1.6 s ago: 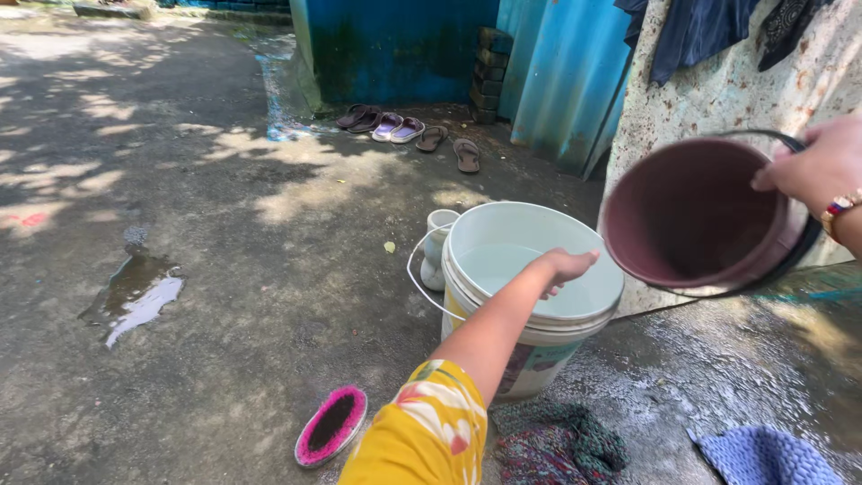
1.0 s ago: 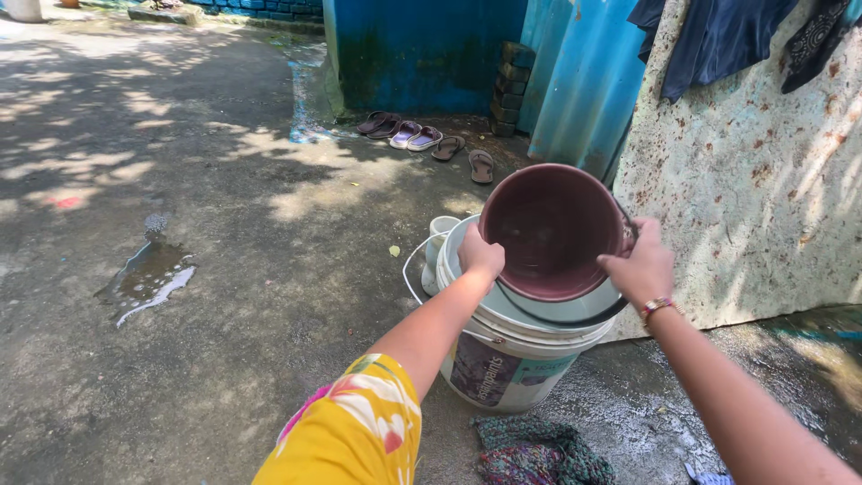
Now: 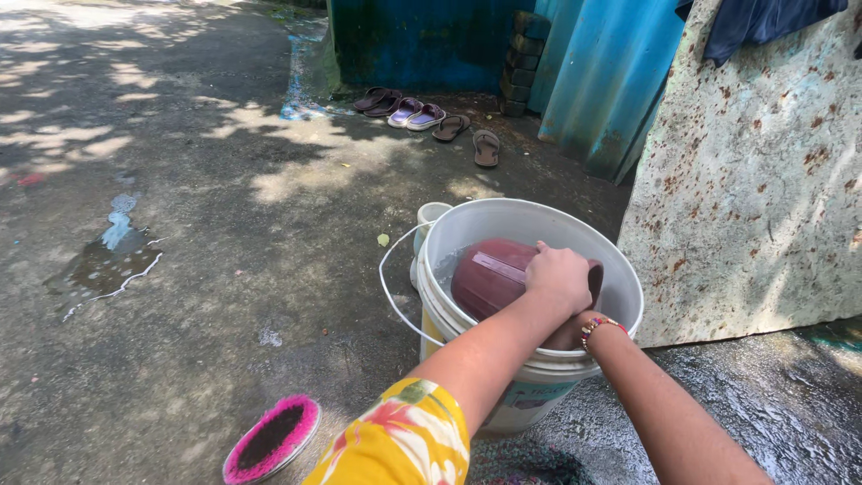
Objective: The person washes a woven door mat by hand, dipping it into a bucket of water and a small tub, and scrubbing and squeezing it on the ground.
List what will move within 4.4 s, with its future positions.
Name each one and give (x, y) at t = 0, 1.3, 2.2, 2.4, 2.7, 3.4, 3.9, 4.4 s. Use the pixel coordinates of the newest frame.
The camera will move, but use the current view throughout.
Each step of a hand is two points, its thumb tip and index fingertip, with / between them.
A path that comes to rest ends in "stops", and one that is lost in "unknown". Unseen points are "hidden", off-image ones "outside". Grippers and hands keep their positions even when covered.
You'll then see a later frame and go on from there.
small maroon bucket: (515, 280) (542, 293) (531, 298) (533, 293) (541, 279) (647, 227) outside outside
left hand: (577, 294)/(570, 276) (508, 264)/(510, 261) (486, 278)/(477, 272) (480, 263)/(473, 260) (492, 235)/(474, 238) (570, 154)/(542, 144) (789, 313)/(763, 316) (690, 472)/(674, 457)
right hand: (542, 349)/(543, 329) (550, 351)/(547, 349) (568, 308)/(582, 303) (570, 310)/(568, 312) (597, 275)/(596, 279) (771, 208)/(789, 198) outside outside

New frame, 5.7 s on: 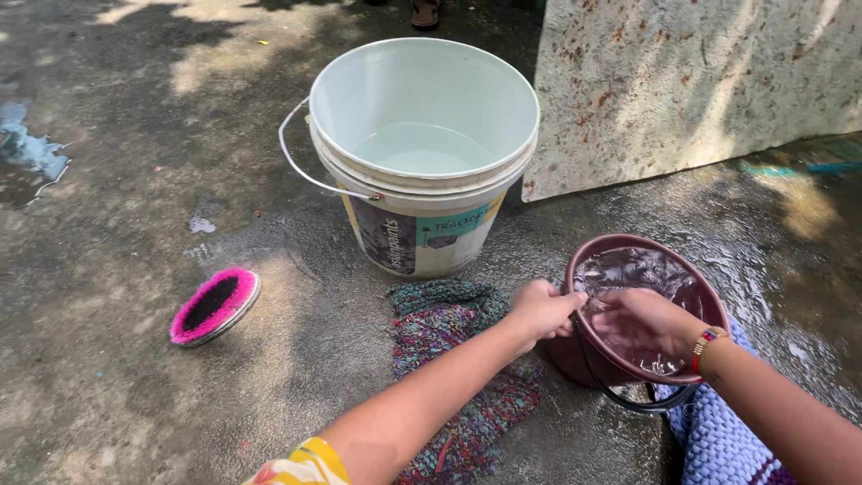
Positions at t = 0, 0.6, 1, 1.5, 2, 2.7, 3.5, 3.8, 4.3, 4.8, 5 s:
multicolored woven door mat: (461, 370) (461, 370) (461, 370) (461, 370) (454, 384) (442, 377) (442, 369) (472, 355) (457, 372) stops
left hand: (583, 295)/(570, 303) (527, 288)/(533, 289) (478, 281)/(484, 302) (492, 284)/(499, 288) (458, 305)/(456, 287) (462, 324)/(457, 320) (457, 343)/(450, 338) (473, 293)/(465, 293) (451, 308)/(443, 300) (448, 364)/(444, 342) (455, 307)/(447, 300)
right hand: (608, 298)/(600, 303) (542, 262)/(525, 256) (626, 258)/(622, 260) (520, 259)/(502, 268) (461, 302)/(463, 282) (472, 318)/(475, 315) (474, 336)/(482, 331) (477, 288)/(488, 266) (460, 306)/(467, 298) (453, 360)/(458, 340) (464, 304)/(470, 293)

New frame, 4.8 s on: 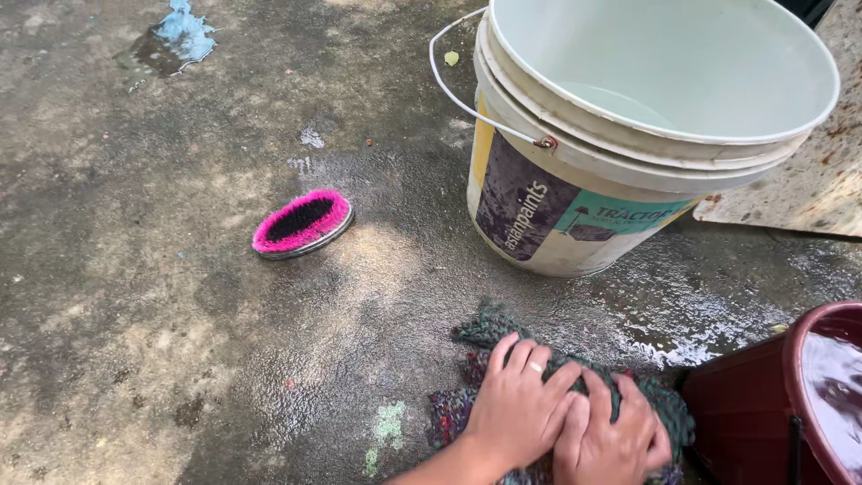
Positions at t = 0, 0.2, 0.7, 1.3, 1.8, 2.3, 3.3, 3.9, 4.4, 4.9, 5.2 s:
multicolored woven door mat: (566, 404) (568, 402) (562, 407) (560, 406) (564, 387) (570, 392) (560, 412) (551, 408) (570, 437) (584, 436) (584, 436)
left hand: (572, 401)/(572, 367) (594, 324)/(582, 309) (578, 416)/(570, 381) (573, 403)/(571, 365) (588, 307)/(577, 299) (598, 315)/(585, 304) (589, 348)/(582, 331) (592, 337)/(569, 352) (615, 357)/(595, 354) (806, 385)/(827, 405) (745, 381)/(763, 393)
right hand: (578, 397)/(589, 371) (605, 324)/(613, 311) (580, 416)/(595, 382) (579, 402)/(595, 371) (599, 307)/(603, 306) (609, 319)/(624, 313) (597, 341)/(598, 329) (606, 346)/(598, 373) (620, 366)/(625, 337) outside outside

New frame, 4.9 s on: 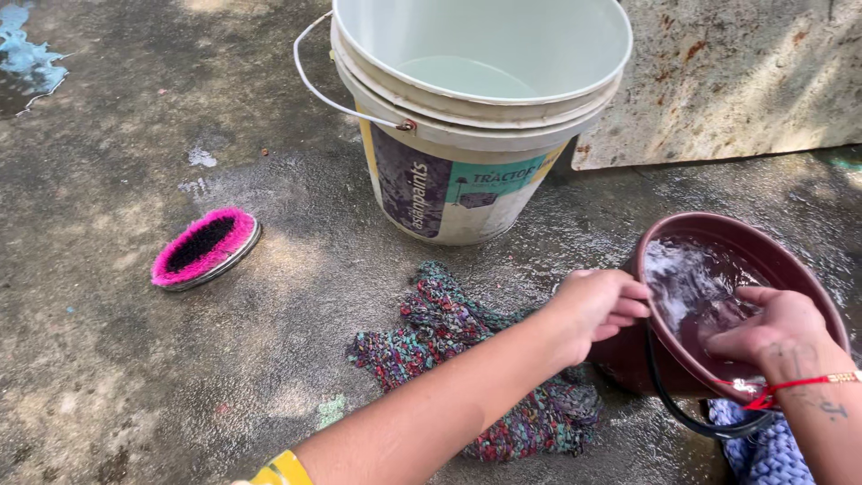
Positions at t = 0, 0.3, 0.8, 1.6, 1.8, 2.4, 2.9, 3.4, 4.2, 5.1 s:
multicolored woven door mat: (482, 370) (482, 370) (484, 374) (469, 375) (468, 378) (459, 380) (461, 379) (465, 362) (467, 389) (465, 381)
left hand: (630, 286)/(646, 297) (599, 295)/(612, 301) (512, 291)/(505, 284) (493, 340)/(484, 309) (479, 339)/(476, 312) (473, 370)/(452, 334) (482, 331)/(474, 295) (498, 288)/(483, 259) (489, 329)/(475, 310) (484, 347)/(475, 325)
right hand: (737, 291)/(713, 288) (685, 254)/(699, 263) (528, 279)/(525, 279) (492, 340)/(499, 324) (485, 338)/(494, 321) (482, 350)/(484, 331) (489, 312)/(495, 306) (504, 275)/(519, 260) (499, 319)/(498, 316) (489, 332)/(491, 320)

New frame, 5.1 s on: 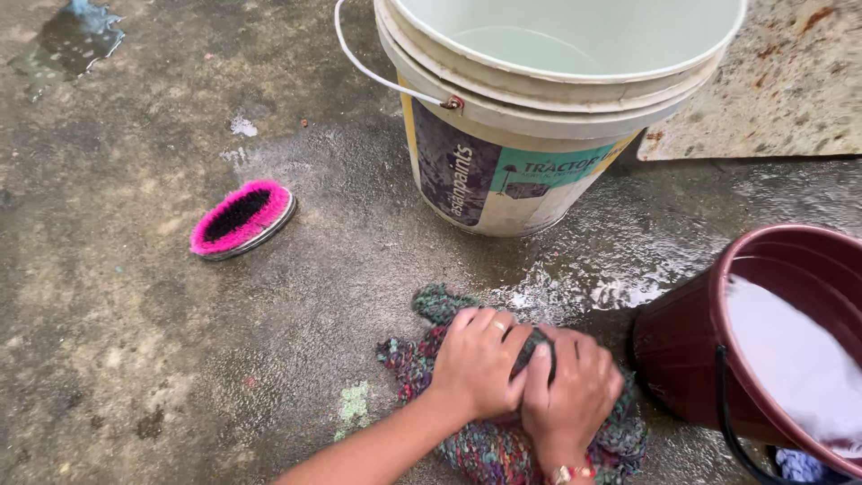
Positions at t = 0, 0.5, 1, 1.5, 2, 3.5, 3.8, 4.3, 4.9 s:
multicolored woven door mat: (509, 397) (513, 401) (509, 413) (494, 408) (447, 419) (469, 416) (487, 396) (483, 413) (470, 411)
left hand: (535, 361)/(525, 333) (535, 356)/(524, 328) (525, 373)/(521, 342) (528, 351)/(523, 323) (471, 425)/(492, 374) (485, 401)/(498, 344) (509, 326)/(512, 283) (500, 352)/(501, 313) (492, 372)/(487, 340)
right hand: (542, 344)/(544, 329) (547, 340)/(544, 324) (543, 348)/(539, 333) (541, 330)/(544, 325) (478, 407)/(508, 365) (495, 382)/(526, 347) (522, 304)/(559, 272) (516, 333)/(542, 309) (506, 351)/(518, 343)

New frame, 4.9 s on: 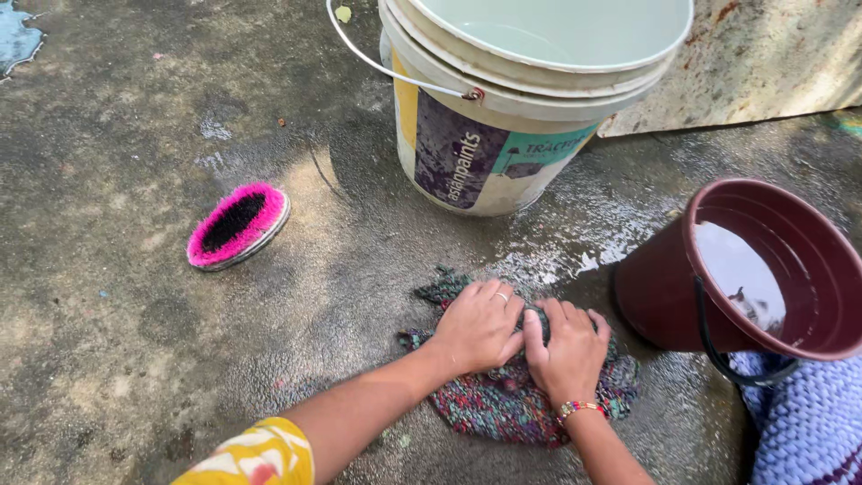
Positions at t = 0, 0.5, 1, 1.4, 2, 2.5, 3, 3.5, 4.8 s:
multicolored woven door mat: (519, 366) (520, 362) (566, 298) (542, 346) (555, 352) (555, 352) (555, 352) (563, 346) (527, 381)
left hand: (526, 333)/(513, 309) (527, 314)/(509, 306) (609, 283)/(581, 234) (522, 337)/(521, 300) (654, 286)/(627, 313) (579, 269)/(576, 282) (588, 283)/(590, 302) (563, 331)/(558, 280) (556, 304)/(547, 263)
right hand: (533, 314)/(538, 307) (536, 293)/(537, 304) (647, 256)/(643, 247) (631, 277)/(629, 265) (748, 223)/(724, 208) (744, 195)/(718, 201) (709, 232)/(694, 243) (560, 296)/(564, 282) (560, 315)/(597, 310)

